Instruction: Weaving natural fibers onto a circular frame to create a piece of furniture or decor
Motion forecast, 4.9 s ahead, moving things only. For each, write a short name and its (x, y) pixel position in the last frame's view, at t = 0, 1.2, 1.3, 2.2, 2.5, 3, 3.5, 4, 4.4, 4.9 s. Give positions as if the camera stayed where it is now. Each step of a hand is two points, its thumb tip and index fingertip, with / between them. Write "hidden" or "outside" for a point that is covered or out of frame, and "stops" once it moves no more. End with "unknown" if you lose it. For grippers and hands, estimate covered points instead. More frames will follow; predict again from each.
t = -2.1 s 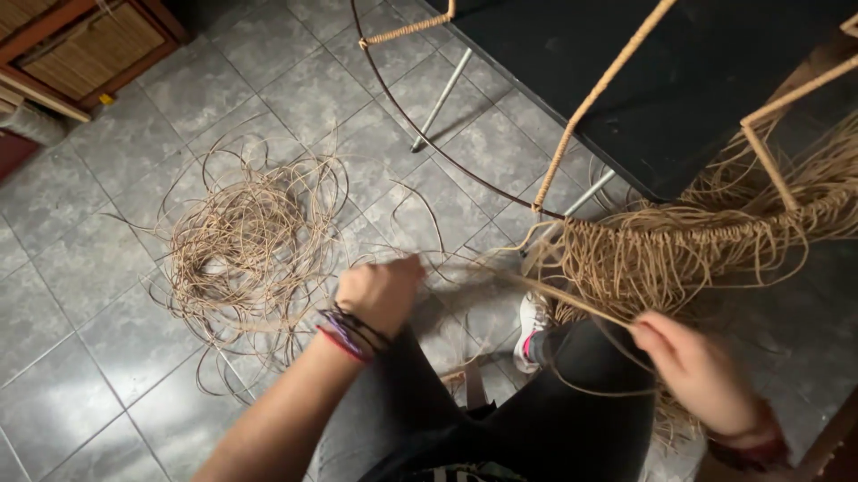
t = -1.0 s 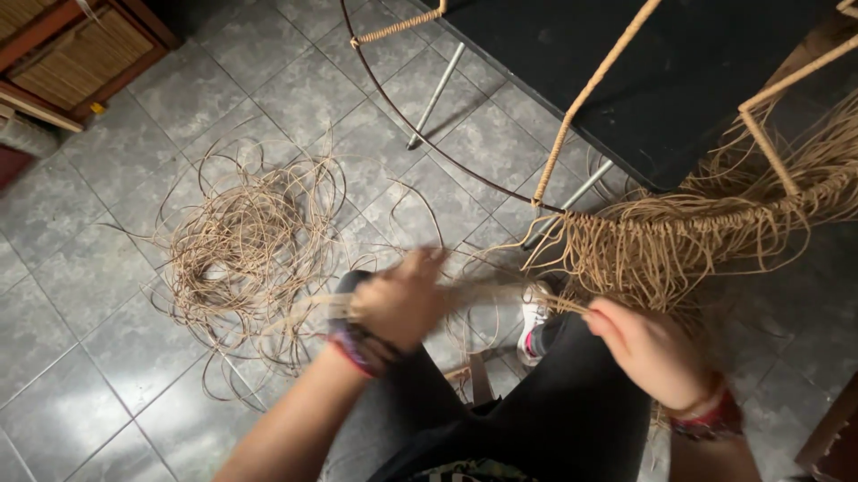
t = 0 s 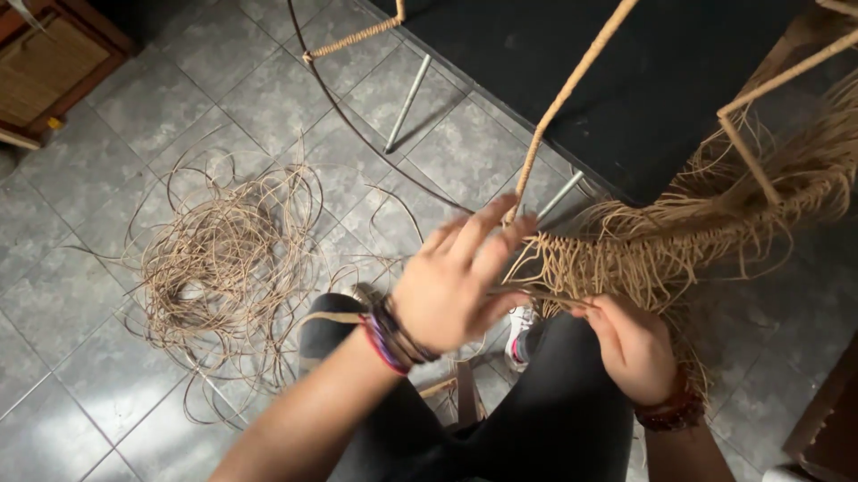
long tan fiber strand: (536, 296) (519, 257) (520, 258) (515, 254) (517, 254) (514, 261) stops
left hand: (525, 300)/(518, 240) (515, 313)/(504, 311) (516, 324)/(511, 320) (527, 308)/(515, 306) (504, 314)/(503, 318) (518, 308)/(524, 304) (530, 345)/(526, 355) (517, 365)/(517, 362) (514, 311)/(513, 317) (506, 340)/(494, 334)
right hand: (593, 307)/(581, 312) (526, 289)/(508, 276) (529, 289)/(511, 274) (528, 282)/(527, 277) (516, 275)/(521, 271) (531, 282)/(524, 274) (531, 276)/(525, 269) (521, 278)/(518, 272) stops

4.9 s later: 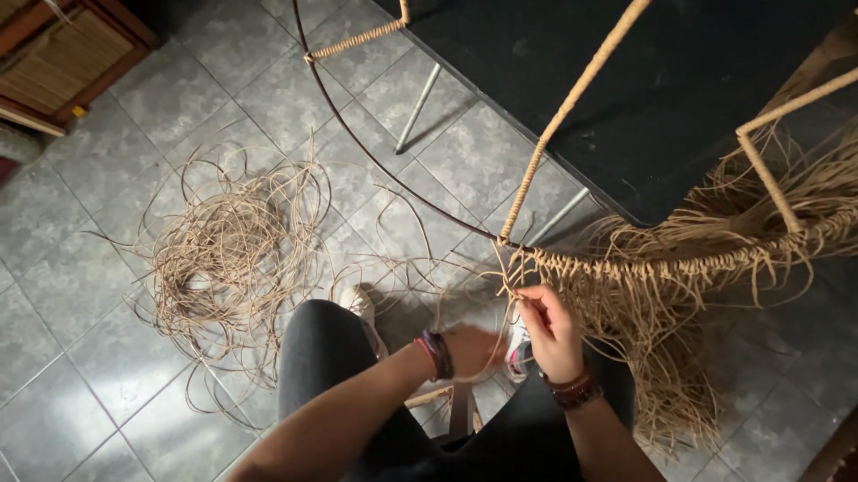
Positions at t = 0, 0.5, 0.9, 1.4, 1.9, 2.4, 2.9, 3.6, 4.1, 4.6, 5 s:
long tan fiber strand: (511, 285) (515, 296) (538, 275) (524, 292) (505, 286) (508, 246) (526, 293) hidden hidden hidden hidden
long tan fiber strand: hidden hidden hidden hidden hidden hidden hidden hidden (326, 233) (330, 229) (270, 222)
left hand: (502, 361)/(491, 353) (527, 307)/(515, 291) (542, 241)/(531, 247) (529, 194)/(523, 194) (510, 314)/(509, 303) (486, 262)/(511, 245) (522, 333)/(538, 322) (308, 275)/(313, 266) (333, 244)/(329, 238) (341, 239)/(338, 232) (292, 282)/(290, 261)
right hand: (520, 304)/(518, 296) (527, 309)/(530, 304) (544, 301)/(536, 300) (528, 318)/(522, 322) (491, 342)/(487, 338) (522, 252)/(526, 244) (531, 268)/(531, 258) (310, 270)/(298, 257) (317, 239)/(313, 229) (324, 226)/(331, 218) (290, 230)/(288, 227)

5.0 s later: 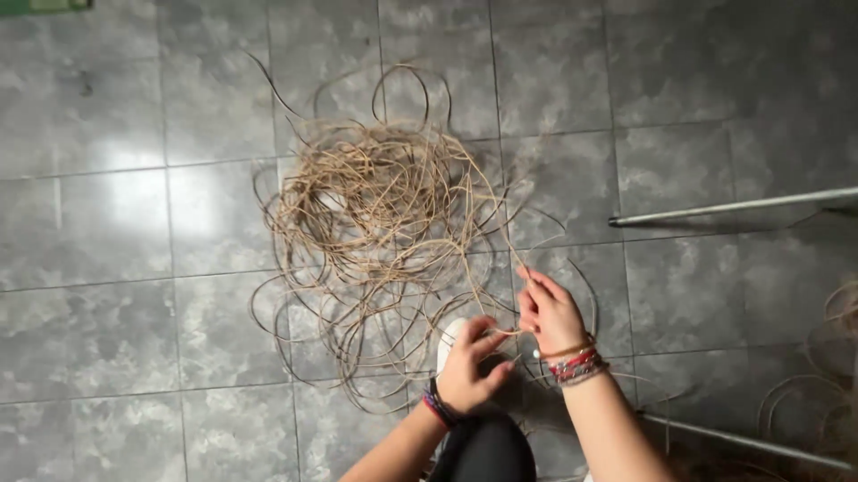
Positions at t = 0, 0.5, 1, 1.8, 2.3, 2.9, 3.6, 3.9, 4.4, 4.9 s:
long tan fiber strand: (513, 257) (500, 444) outside outside outside outside outside (559, 466) outside outside
left hand: (503, 363)/(511, 330) (383, 331)/(416, 343) outside outside (567, 434)/(585, 462) (537, 428)/(602, 448) (537, 385)/(548, 399) (477, 322)/(493, 337) outside outside
right hand: (527, 282)/(519, 269) outside outside outside outside outside outside outside outside outside

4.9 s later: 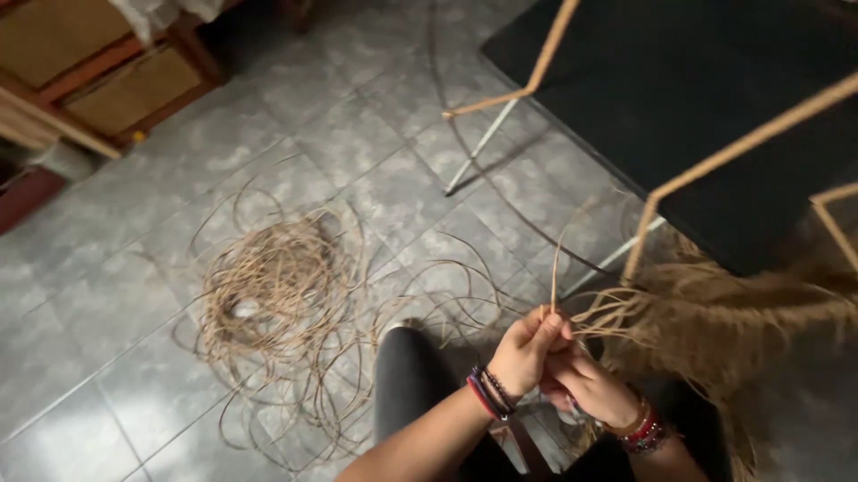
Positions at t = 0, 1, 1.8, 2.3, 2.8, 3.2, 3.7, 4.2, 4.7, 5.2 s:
long tan fiber strand: (554, 297) (638, 387) (649, 379) (634, 358) (631, 381) (638, 421) (605, 408) (620, 353) (625, 331) (620, 241)
left hand: (556, 318)/(567, 333) (658, 365)/(690, 359) (588, 388)/(595, 380) (536, 354)/(539, 343) (541, 388)/(534, 391) (648, 441)/(646, 389) (629, 439)/(641, 362) (568, 338)/(560, 336) (593, 313)/(587, 293) (597, 311)/(617, 281)
right hand: (555, 378)/(543, 364) (664, 408)/(650, 406) (714, 423)/(709, 434) (757, 422)/(747, 421) (723, 428)/(719, 432) (650, 424)/(647, 422) (631, 408)/(632, 413) (676, 388)/(684, 394) (689, 371)/(681, 384) (702, 283)/(695, 265)

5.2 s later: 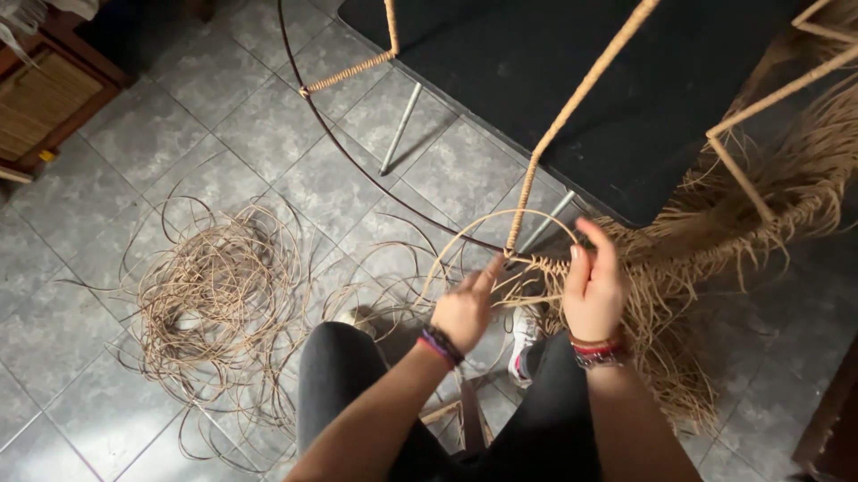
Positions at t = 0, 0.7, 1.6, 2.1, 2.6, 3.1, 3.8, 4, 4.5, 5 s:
long tan fiber strand: (503, 214) (485, 225) (517, 279) (519, 273) (524, 287) (519, 289) (521, 285) (521, 288) (523, 276) (520, 286)
left hand: (492, 290)/(508, 256) (508, 258)/(514, 249) (518, 315)/(515, 317) (520, 276)/(513, 267) (493, 353)/(498, 343) (462, 361)/(464, 349) (460, 344)/(455, 343) (466, 335)/(446, 322) (534, 272)/(518, 265) (527, 198)/(511, 207)
right hand: (582, 250)/(574, 231) (545, 241)/(545, 244) (523, 322)/(517, 308) (526, 305)/(523, 299) (535, 295)/(534, 295) (529, 299)/(529, 298) (532, 299)/(524, 301) (529, 300)/(521, 304) (546, 287)/(536, 283) (518, 316)/(520, 329)

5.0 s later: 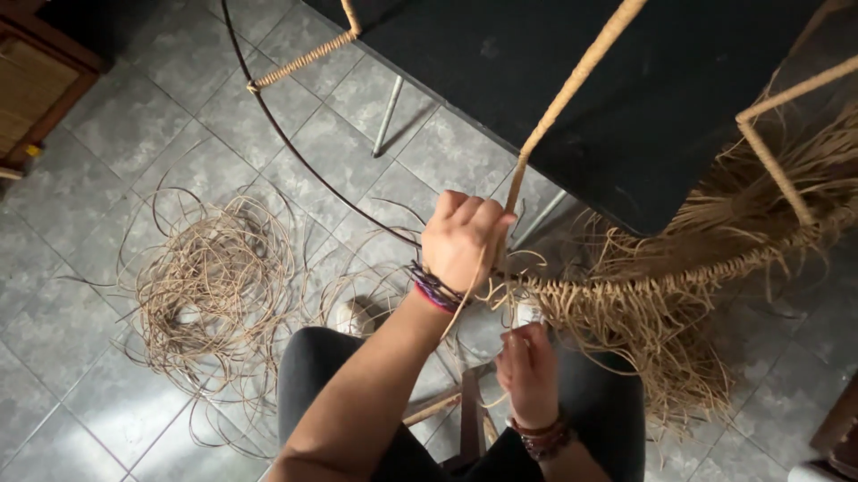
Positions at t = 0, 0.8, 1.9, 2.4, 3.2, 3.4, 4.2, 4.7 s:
long tan fiber strand: (511, 305) (495, 305) (524, 339) hidden hidden hidden hidden hidden
long tan fiber strand: hidden hidden hidden hidden (269, 261) (263, 295) (201, 357) (207, 322)
left hand: (515, 212)/(497, 220) (483, 342)/(490, 346) (541, 385)/(555, 360) (286, 304)/(294, 299) (281, 298)/(309, 295) (253, 292)/(267, 282) (170, 337)/(178, 333) (213, 318)/(220, 315)
right hand: (512, 330)/(514, 345) (498, 346)/(500, 351) (519, 306)/(509, 274) (301, 321)/(281, 304) (284, 260)/(297, 273) (301, 299)/(312, 307) (230, 362)/(244, 375) (262, 364)/(247, 317)

